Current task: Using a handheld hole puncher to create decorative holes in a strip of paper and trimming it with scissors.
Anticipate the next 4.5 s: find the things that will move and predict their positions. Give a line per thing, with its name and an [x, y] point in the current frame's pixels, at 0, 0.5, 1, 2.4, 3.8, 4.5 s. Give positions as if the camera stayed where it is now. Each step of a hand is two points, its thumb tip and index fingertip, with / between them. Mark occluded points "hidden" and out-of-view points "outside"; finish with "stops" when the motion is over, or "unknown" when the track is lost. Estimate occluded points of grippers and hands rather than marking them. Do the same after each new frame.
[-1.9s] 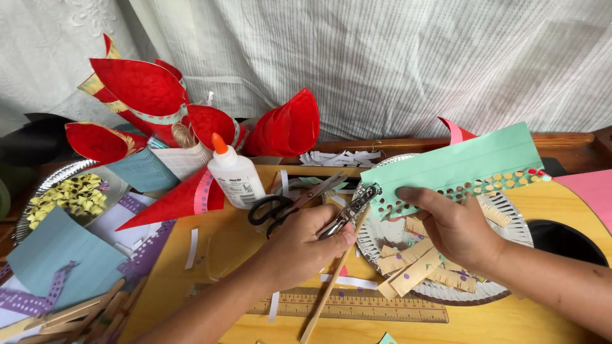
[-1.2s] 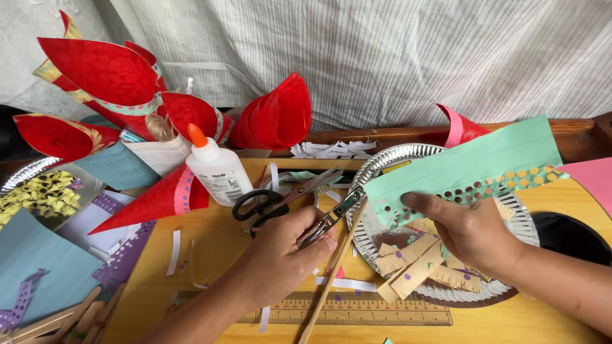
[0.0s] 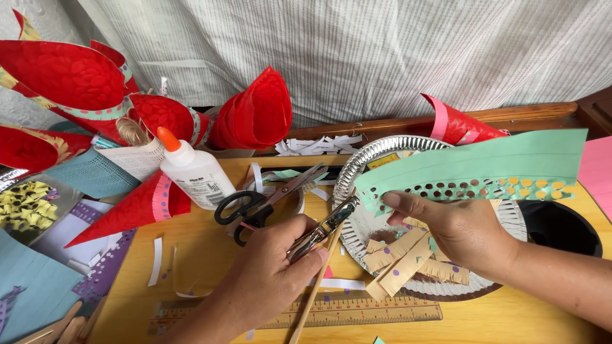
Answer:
metal hole puncher: [325, 227] [318, 222] [304, 201] [330, 222] [337, 225] [339, 231]
mint green punched paper strip: [471, 170] [447, 236] [415, 285] [427, 305] [403, 295] [404, 303]
left hand: [325, 246]/[311, 260] [321, 239]/[323, 249] [326, 241]/[325, 216] [342, 256]/[345, 235] [336, 261]/[342, 235] [337, 268]/[339, 252]
right hand: [390, 201]/[393, 201] [412, 218]/[403, 196] [385, 249]/[371, 259] [361, 265]/[358, 266] [347, 265]/[341, 269] [393, 212]/[393, 217]

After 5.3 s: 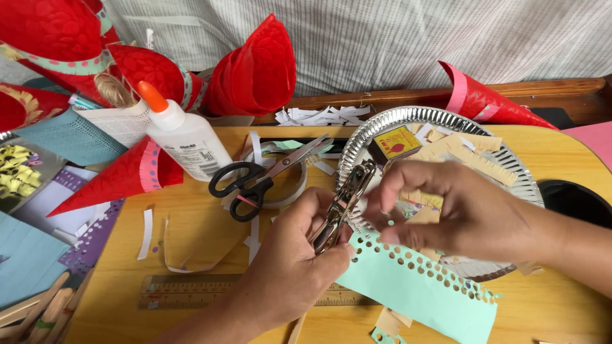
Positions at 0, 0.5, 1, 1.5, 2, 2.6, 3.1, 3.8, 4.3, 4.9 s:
metal hole puncher: [342, 206] [334, 197] [338, 201] [342, 202] [349, 208] [355, 212] [339, 207] [320, 192] [291, 172] [322, 191]
mint green punched paper strip: [417, 289] [415, 285] [415, 293] [421, 298] [424, 301] [422, 302] [403, 295] [404, 289] [421, 259] [409, 202]
left hand: [347, 245]/[347, 226] [341, 237]/[345, 220] [345, 240]/[345, 226] [349, 235]/[350, 224] [352, 236]/[356, 223] [358, 242]/[368, 195] [345, 236]/[339, 234] [338, 232]/[335, 222] [322, 203]/[317, 192] [311, 220]/[319, 206]
right hand: [383, 241]/[385, 222] [376, 238]/[369, 232] [366, 248]/[359, 243] [366, 259]/[363, 250] [359, 255]/[358, 258] [364, 259]/[364, 265] [405, 195]/[405, 196] [391, 235]/[377, 234] [379, 217]/[337, 276] [417, 182]/[404, 167]

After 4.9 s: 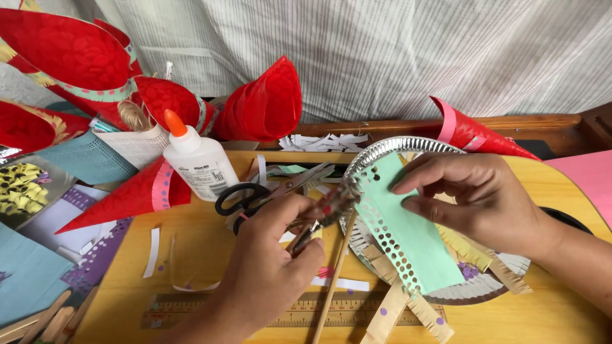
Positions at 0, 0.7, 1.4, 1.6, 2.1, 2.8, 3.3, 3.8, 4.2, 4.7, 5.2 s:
metal hole puncher: [323, 212] [330, 230] [339, 237] [339, 237] [335, 225] [398, 183] [383, 179] [391, 186] [417, 181] [436, 161] [436, 134]
mint green punched paper strip: [404, 225] [418, 224] [426, 252] [426, 252] [472, 285] [461, 288] stops
left hand: [312, 239]/[320, 226] [298, 247]/[324, 209] [310, 251]/[330, 218] [314, 248]/[330, 219] [329, 240]/[335, 210] [409, 144]/[413, 143] [391, 165]/[380, 147] [392, 174]/[377, 174] [407, 189]/[382, 174] [441, 185]/[420, 105] [394, 178]/[418, 149]
right hand: [410, 206]/[398, 192] [422, 215]/[394, 225] [414, 230]/[397, 234] [415, 231]/[396, 235] [431, 268]/[423, 279] [411, 217]/[397, 213] [388, 215]/[400, 217] [390, 220]/[401, 211] [388, 216]/[392, 223] [399, 216]/[402, 219] [409, 172]/[417, 177]

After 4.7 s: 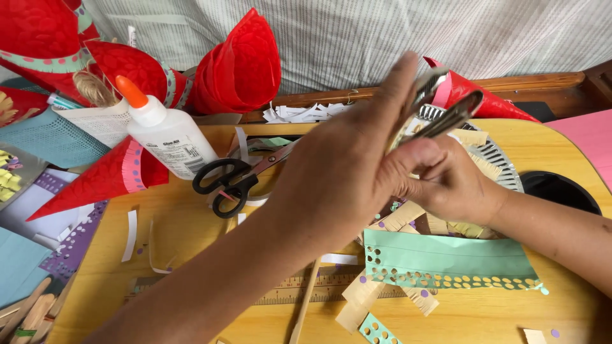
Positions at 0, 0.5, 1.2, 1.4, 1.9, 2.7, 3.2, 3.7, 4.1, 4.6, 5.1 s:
metal hole puncher: [427, 124] [428, 94] [408, 110] [402, 113] [399, 121] [373, 162] [346, 162] [348, 179] [342, 173] [358, 119] [293, 91]
mint green punched paper strip: [449, 260] [449, 260] [449, 260] [449, 260] [449, 260] [449, 260] [459, 268] [445, 270] [474, 213] [456, 236] [449, 101]
left hand: [430, 150]/[407, 56] [381, 145]/[406, 111] [364, 149]/[360, 147] [364, 154]/[357, 157] [389, 161]/[390, 167] [334, 159]/[337, 166] [327, 196]/[311, 198] [325, 199]/[296, 192] [326, 191]/[297, 197] [380, 172]/[367, 159] [347, 123]/[331, 114]
right hand: [388, 186]/[392, 190] [399, 139]/[408, 144] [387, 155]/[386, 158] [387, 155]/[398, 160] [402, 156]/[401, 162] [409, 142]/[397, 191] [402, 283]/[376, 239] [399, 229]/[402, 219] [402, 171]/[395, 159] [400, 185]/[378, 179] [385, 196]/[363, 190]

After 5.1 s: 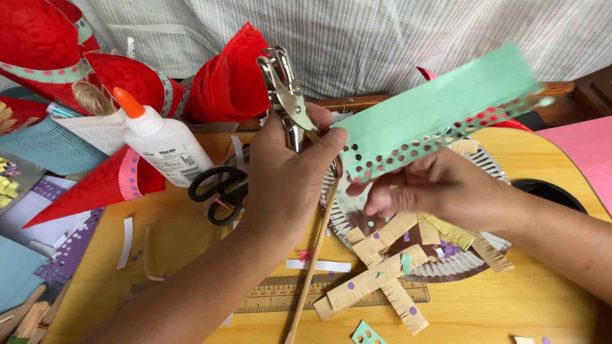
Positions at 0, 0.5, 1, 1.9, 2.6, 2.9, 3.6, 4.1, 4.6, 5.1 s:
metal hole puncher: [287, 101] [355, 133] [344, 149] [339, 141] [346, 154] [344, 179] [438, 294] [442, 294] [412, 293] [412, 293]
mint green punched paper strip: [435, 113] [409, 64] [398, 57] [356, 96] [401, 61] [402, 66] [401, 68] [395, 72] [393, 77] [390, 81]
black-handled scissors: [228, 189] [228, 189] [228, 189] [228, 189] [228, 189] [228, 189] [228, 189] [228, 189] [251, 166] [244, 175]
left hand: [339, 132]/[323, 124] [361, 155]/[367, 165] [333, 167]/[336, 175] [329, 164]/[305, 176] [337, 174]/[313, 187] [329, 196]/[318, 203] [403, 272]/[401, 278] [404, 266]/[403, 276] [242, 202]/[232, 195] [227, 205]/[231, 177]
right hand: [377, 203]/[356, 197] [413, 123]/[436, 88] [403, 135]/[408, 102] [393, 152]/[395, 126] [397, 137]/[410, 73] [402, 131]/[405, 84] [399, 129]/[402, 91] [391, 140]/[398, 89] [394, 142]/[410, 73] [396, 142]/[396, 98]

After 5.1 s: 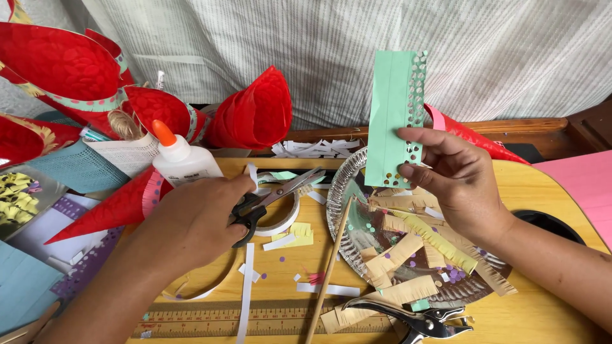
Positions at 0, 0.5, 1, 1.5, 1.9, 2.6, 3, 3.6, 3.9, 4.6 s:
mint green punched paper strip: [396, 118] [424, 99] [458, 94] [437, 123] [454, 125] [453, 127] [448, 132] [451, 132] [454, 130] [448, 132]
black-handled scissors: [263, 203] [267, 182] [366, 225] [366, 230] [370, 231] [370, 232] [369, 232] [368, 228] [367, 226] [364, 231]
left hand: [239, 229]/[244, 201] [239, 215]/[254, 188] [345, 280]/[370, 240] [354, 284]/[369, 223] [352, 288]/[364, 215] [359, 288]/[369, 211] [359, 289]/[373, 210] [357, 286]/[364, 211] [352, 283]/[364, 211] [349, 274]/[364, 218]
right hand: [401, 173]/[401, 134] [419, 159]/[431, 109] [419, 171]/[436, 114] [407, 206]/[430, 133] [403, 213]/[419, 144] [401, 217]/[419, 145] [398, 219]/[418, 144] [395, 218]/[418, 144] stops

